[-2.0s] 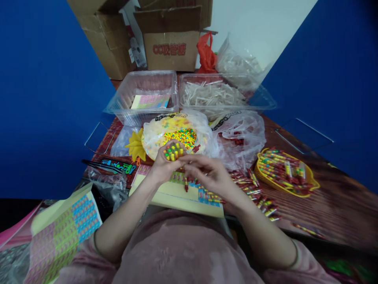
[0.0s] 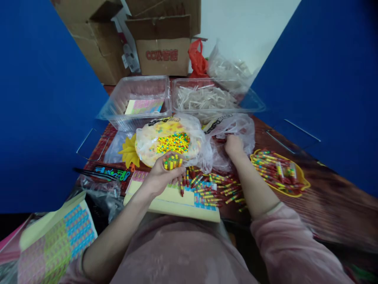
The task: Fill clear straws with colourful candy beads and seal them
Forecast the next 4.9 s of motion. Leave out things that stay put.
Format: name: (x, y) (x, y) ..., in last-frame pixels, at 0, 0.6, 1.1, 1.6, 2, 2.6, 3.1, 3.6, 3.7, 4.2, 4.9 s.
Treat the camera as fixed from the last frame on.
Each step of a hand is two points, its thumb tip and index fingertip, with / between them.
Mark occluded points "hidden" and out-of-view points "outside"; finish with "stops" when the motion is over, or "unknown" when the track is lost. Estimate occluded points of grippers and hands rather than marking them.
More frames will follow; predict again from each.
bundle of candy-filled straws: (172, 163) (175, 163) (176, 168) (174, 162) (176, 162) (178, 163) (182, 167) (184, 168) (183, 167) (175, 161) (178, 165)
candy-filled straw: hidden (185, 159) (185, 168) (213, 168) hidden hidden hidden hidden hidden hidden hidden
left hand: (190, 168)/(181, 160) (191, 169)/(181, 161) (189, 175)/(183, 165) (192, 166)/(183, 162) (194, 165)/(183, 161) (195, 166)/(185, 161) (195, 172)/(190, 166) (194, 174)/(189, 167) (197, 173)/(189, 167) (193, 164)/(182, 163) (196, 171)/(191, 166)
right hand: (228, 142)/(226, 141) (190, 157)/(188, 152) (189, 165)/(187, 165) (219, 162)/(217, 162) (219, 140)/(218, 140) (212, 145)/(210, 145) (196, 161)/(194, 162) (195, 164)/(194, 166) (204, 163)/(202, 163) (224, 143)/(223, 143) (201, 158)/(199, 153)

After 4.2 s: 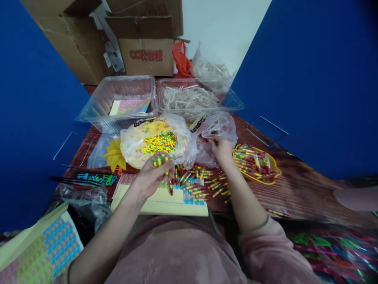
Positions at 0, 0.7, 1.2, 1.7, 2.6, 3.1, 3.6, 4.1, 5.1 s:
bundle of candy-filled straws: (160, 161) (164, 165) (164, 168) (163, 163) (162, 164) (163, 166) (152, 153) (151, 153) (146, 153)
candy-filled straw: hidden (177, 161) (175, 167) (195, 166) hidden hidden hidden hidden hidden
candy-filled straw: hidden hidden hidden hidden hidden (179, 165) (167, 153) (164, 149) (159, 148)
left hand: (178, 163)/(168, 162) (181, 169)/(177, 165) (182, 175)/(174, 167) (181, 165)/(176, 161) (179, 167)/(174, 162) (180, 168)/(178, 164) (168, 153)/(168, 152) (167, 152)/(163, 151) (158, 151)/(161, 150)
right hand: (209, 141)/(208, 141) (186, 156)/(184, 152) (179, 166)/(178, 165) (204, 161)/(203, 159) (196, 141)/(195, 139) (185, 158)/(184, 156) (171, 146)/(172, 146) (165, 141)/(168, 143) (161, 140)/(163, 142)

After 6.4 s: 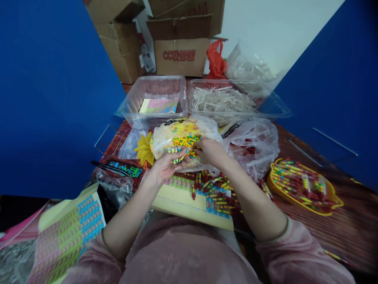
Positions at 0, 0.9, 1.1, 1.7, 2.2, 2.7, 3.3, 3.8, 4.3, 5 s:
bundle of candy-filled straws: (174, 152) (173, 152) (174, 152) (175, 153) (176, 154) (177, 152) (178, 152) (179, 154) (179, 154) (181, 155)
candy-filled straw: (188, 154) (189, 151) (189, 152) (190, 152) (190, 153) (227, 178) hidden hidden hidden hidden
left hand: (187, 152)/(187, 150) (189, 152)/(189, 151) (188, 152)/(188, 151) (189, 153)/(187, 153) (193, 156)/(188, 154) (190, 150)/(185, 152) (191, 151)/(189, 150) (192, 156)/(189, 152) (195, 158)/(192, 155) (197, 159)/(191, 155)
right hand: (196, 149)/(193, 150) (193, 146)/(191, 144) (198, 141)/(197, 139) (194, 146)/(194, 146) (191, 150)/(193, 150) (237, 175)/(237, 177) (232, 141)/(233, 141) (231, 145)/(228, 140) (198, 152)/(194, 151) (197, 155)/(193, 155)

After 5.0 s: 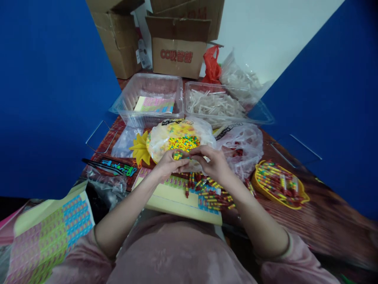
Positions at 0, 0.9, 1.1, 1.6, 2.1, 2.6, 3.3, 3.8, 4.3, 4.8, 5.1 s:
candy-filled straw: hidden hidden hidden (187, 156) (189, 157) (188, 157) (220, 170) hidden hidden hidden hidden
left hand: (193, 159)/(186, 155) (189, 155)/(185, 153) (188, 155)/(185, 154) (189, 158)/(186, 156) (190, 159)/(186, 157) (189, 160)/(186, 158) (188, 151)/(184, 154) (188, 152)/(187, 149) (187, 155)/(185, 153) (189, 157)/(184, 154) (189, 159)/(184, 156)
right hand: (193, 156)/(189, 155) (232, 149)/(232, 145) (224, 147)/(221, 144) (193, 155)/(192, 153) (194, 156)/(191, 158) (191, 157)/(191, 159) (228, 164)/(228, 165) (236, 151)/(234, 150) (208, 153)/(210, 146) (194, 155)/(194, 153) (192, 157)/(193, 156)

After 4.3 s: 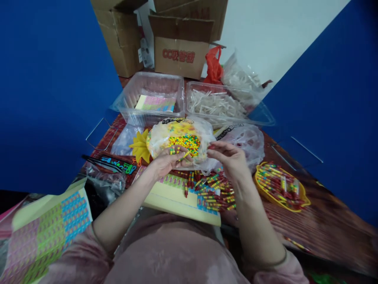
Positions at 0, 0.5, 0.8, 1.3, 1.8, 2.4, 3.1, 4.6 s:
candy-filled straw: (186, 155) (189, 155) (188, 157) (204, 160) hidden hidden hidden hidden
candy-filled straw: hidden hidden hidden hidden hidden hidden (190, 154) (209, 157)
right hand: (209, 153)/(211, 145) (194, 154)/(194, 152) (192, 156)/(193, 155) (212, 160)/(211, 159) (238, 155)/(235, 155) (228, 151)/(227, 149) (195, 151)/(199, 150) (217, 158)/(223, 159)

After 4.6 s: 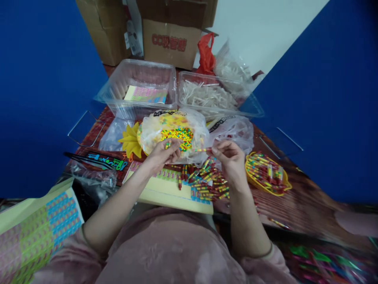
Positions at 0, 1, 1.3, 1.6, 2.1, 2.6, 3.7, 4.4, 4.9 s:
left hand: (184, 144)/(182, 146) (184, 147)/(183, 145) (184, 148)/(181, 148) (185, 149)/(182, 149) (185, 150)/(181, 149) (187, 148)/(181, 149) (184, 149)/(186, 147) (187, 154)/(187, 153) (187, 155)/(186, 153)
right hand: (210, 150)/(216, 151) (213, 140)/(212, 137) (186, 146)/(184, 145) (187, 145)/(185, 145) (189, 147)/(184, 147) (188, 151)/(188, 151) (212, 144)/(213, 137) (188, 149)/(189, 147) (183, 150)/(186, 149)

